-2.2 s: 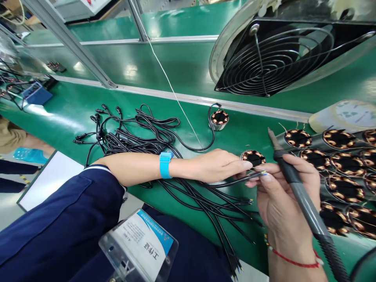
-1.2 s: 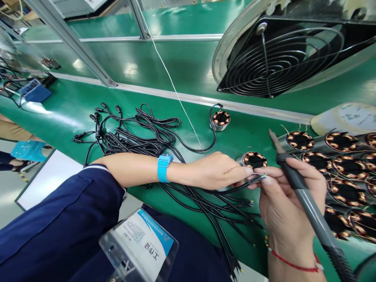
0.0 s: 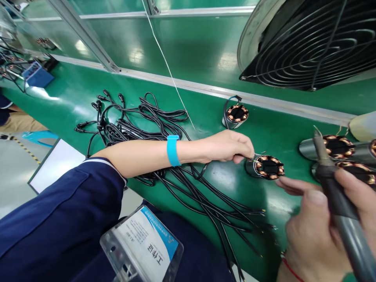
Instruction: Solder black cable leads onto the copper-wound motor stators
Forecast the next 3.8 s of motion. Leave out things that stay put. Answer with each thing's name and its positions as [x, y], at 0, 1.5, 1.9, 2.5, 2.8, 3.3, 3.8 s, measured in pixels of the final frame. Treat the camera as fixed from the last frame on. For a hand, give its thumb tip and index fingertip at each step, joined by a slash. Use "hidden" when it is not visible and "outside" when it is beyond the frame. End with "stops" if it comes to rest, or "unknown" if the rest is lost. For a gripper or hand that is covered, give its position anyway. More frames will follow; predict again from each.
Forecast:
soldering iron: [338, 200] hidden [312, 191] [288, 178] [304, 183] [324, 210] [324, 222]
black cable with stripped leads: [238, 156] [242, 157] [243, 157] [242, 155] [240, 148] stops
left hand: [254, 156]/[249, 158] [257, 155]/[254, 156] [257, 154]/[253, 157] [255, 153]/[251, 155] [250, 149]/[246, 152] [253, 153]/[248, 155] [252, 152]/[248, 155]

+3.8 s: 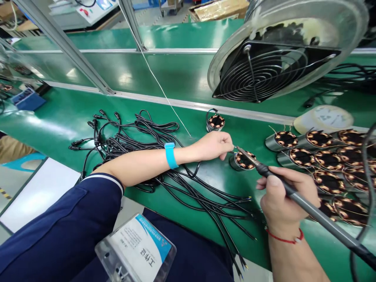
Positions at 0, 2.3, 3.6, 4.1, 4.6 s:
soldering iron: [285, 188] [282, 167] hidden hidden [274, 162]
right hand: [266, 174]/[270, 167] [258, 154]/[264, 137] unknown

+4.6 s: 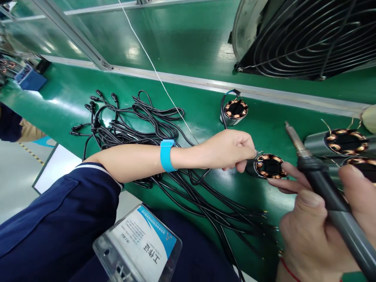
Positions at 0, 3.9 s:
soldering iron: [326, 192] [322, 205]
left hand: [253, 155]/[251, 158] [246, 157]/[244, 165]
right hand: [285, 185]/[348, 168] [276, 182]/[294, 155]

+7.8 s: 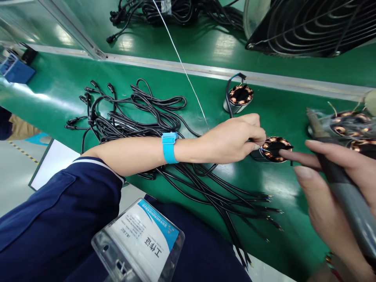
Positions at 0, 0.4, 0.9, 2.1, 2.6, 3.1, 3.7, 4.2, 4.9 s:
soldering iron: [340, 180] [318, 170] [293, 167] [298, 168] [296, 167] [296, 167] [294, 167] [299, 169] [316, 178]
black cable with stripped leads: [250, 141] [251, 139] [242, 143] [248, 147] [249, 149] [254, 151] [253, 151] [253, 151] [244, 155]
left hand: [251, 142]/[256, 154] [252, 142]/[259, 145] [259, 144]/[252, 144] [254, 146]/[255, 149] [263, 143]/[262, 152] [265, 145]/[264, 152] [267, 147]/[262, 153] [264, 146]/[260, 151] [263, 161]/[254, 160]
right hand: [285, 162]/[302, 134] [277, 154]/[295, 129] [264, 154]/[277, 133] [270, 152]/[285, 132] [271, 151]/[287, 131] [272, 153]/[287, 132] [269, 153]/[283, 133] [273, 154]/[291, 131] [275, 163]/[304, 136]

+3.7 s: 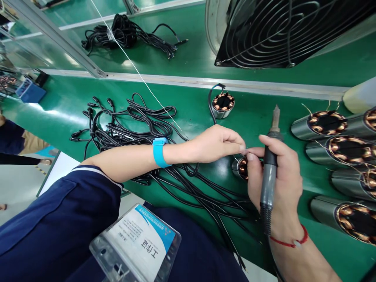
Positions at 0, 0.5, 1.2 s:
soldering iron: [270, 166] [274, 168] [285, 175]
black cable with stripped leads: [235, 154] [235, 153] [227, 157]
left hand: [246, 149]/[243, 155] [244, 148]/[241, 152] [243, 162]/[235, 161]
right hand: [248, 154]/[258, 135] [251, 156]/[263, 134] [252, 164]/[270, 137]

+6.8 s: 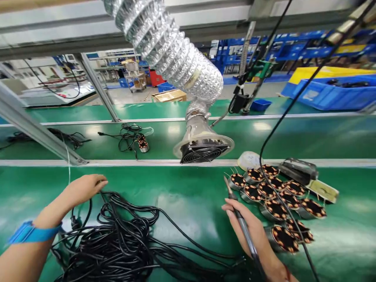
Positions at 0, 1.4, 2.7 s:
soldering iron: [241, 219] [256, 231] [221, 233]
coiled black cable: hidden [109, 189] [133, 185]
right hand: [230, 212]/[225, 202] [242, 216]/[236, 204] [207, 220]/[204, 206]

